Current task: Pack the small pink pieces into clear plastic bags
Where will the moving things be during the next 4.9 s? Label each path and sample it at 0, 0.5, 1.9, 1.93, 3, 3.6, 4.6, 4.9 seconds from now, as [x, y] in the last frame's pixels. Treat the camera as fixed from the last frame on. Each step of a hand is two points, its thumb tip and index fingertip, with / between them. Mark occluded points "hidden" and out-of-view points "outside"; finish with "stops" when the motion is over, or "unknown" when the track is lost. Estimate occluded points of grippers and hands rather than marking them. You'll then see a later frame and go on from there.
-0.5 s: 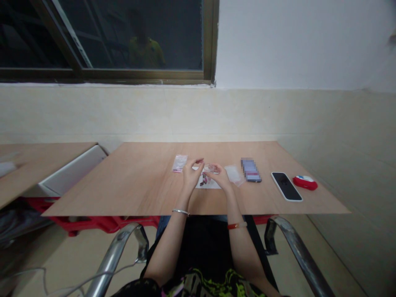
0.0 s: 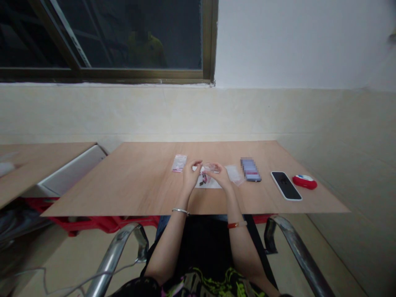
left hand: [201, 164]/[202, 162] [197, 177]/[200, 175] [205, 179]/[205, 179] [205, 179]/[205, 179] [196, 176]/[194, 172] [197, 167]/[196, 165] [206, 165]/[206, 168] [204, 164]/[204, 164]
right hand: [206, 172]/[209, 165] [208, 171]/[211, 164] [207, 172]/[210, 165] [207, 172]/[211, 165] [207, 171]/[210, 164] [207, 171]/[211, 164] [212, 167]/[212, 164] [213, 166]/[213, 165]

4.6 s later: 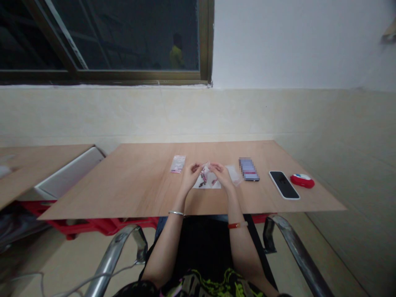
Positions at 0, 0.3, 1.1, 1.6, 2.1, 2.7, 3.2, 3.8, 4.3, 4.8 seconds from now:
small clear plastic bag: [206, 171] [206, 173] [203, 170] [200, 156] [200, 151] [201, 155] [200, 157] [189, 159] [176, 164] [175, 165]
left hand: [204, 166]/[204, 168] [202, 165]/[202, 165] [200, 164]/[201, 164] [197, 151]/[198, 152] [203, 144]/[205, 144] [203, 149]/[206, 150] [201, 149]/[202, 151] [188, 152]/[189, 153] [175, 159]/[176, 161] [173, 161]/[172, 161]
right hand: [210, 168]/[210, 165] [211, 167]/[211, 166] [210, 165]/[210, 165] [206, 153]/[204, 152] [208, 142]/[206, 143] [204, 149]/[203, 150] [204, 149]/[202, 151] [196, 150]/[192, 154] unknown

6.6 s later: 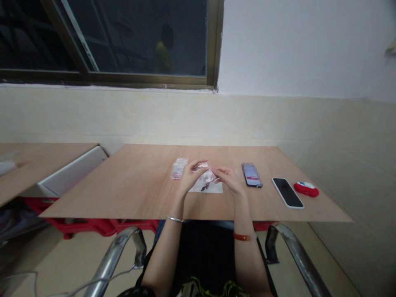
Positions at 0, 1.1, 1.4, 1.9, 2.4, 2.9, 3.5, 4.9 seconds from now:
small clear plastic bag: [206, 172] [212, 174] [210, 174] [205, 172] [208, 169] [210, 171] [219, 167] [216, 168]
left hand: [207, 168]/[207, 162] [214, 171]/[213, 165] [212, 169]/[210, 164] [201, 164]/[204, 164] [205, 172]/[205, 165] [208, 169]/[208, 165] [198, 178]/[200, 175] [198, 169]/[201, 165]
right hand: [214, 171]/[210, 173] [215, 169]/[212, 172] [213, 168]/[212, 173] [210, 167]/[209, 174] [207, 177]/[206, 164] [206, 174]/[207, 163] [213, 167]/[220, 158] [211, 169]/[217, 160]

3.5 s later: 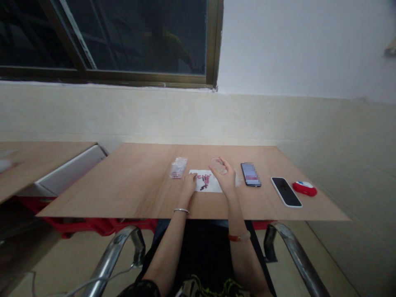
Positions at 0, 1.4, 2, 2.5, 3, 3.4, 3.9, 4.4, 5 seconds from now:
left hand: [197, 177]/[199, 175] [197, 168]/[200, 164] [198, 178]/[201, 177] [196, 164]/[195, 162] [210, 165]/[212, 160] [201, 162]/[202, 159] [198, 180]/[202, 177] [199, 179]/[201, 178] [203, 160]/[203, 155]
right hand: [212, 167]/[219, 157] [210, 168]/[216, 159] [210, 168]/[216, 159] [209, 169]/[215, 161] [206, 172]/[210, 161] stops

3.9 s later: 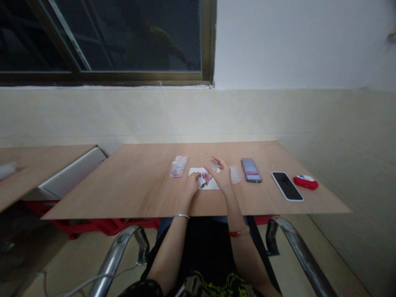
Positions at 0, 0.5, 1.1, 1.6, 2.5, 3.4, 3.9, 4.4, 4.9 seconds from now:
left hand: [198, 178]/[202, 174] [199, 176]/[201, 176] [201, 158]/[201, 152] [205, 161]/[207, 156] [201, 179]/[203, 181] [198, 162]/[198, 161] [208, 162]/[210, 159] [197, 171]/[198, 168] [198, 177]/[199, 175]

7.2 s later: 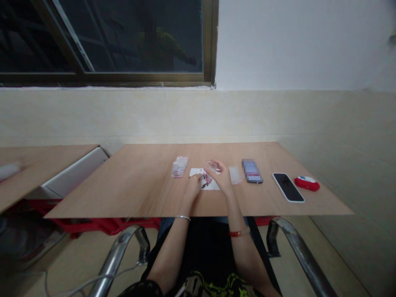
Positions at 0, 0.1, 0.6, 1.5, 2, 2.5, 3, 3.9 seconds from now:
small clear plastic bag: [213, 167] [213, 167] [213, 167] [211, 168] [213, 167] [213, 167] [210, 169] [208, 175]
left hand: [202, 179]/[205, 179] [202, 179]/[205, 179] [199, 173]/[200, 170] [202, 162]/[203, 157] [203, 187]/[203, 186] [202, 177]/[200, 179] [207, 166]/[207, 164] [205, 167]/[204, 170]

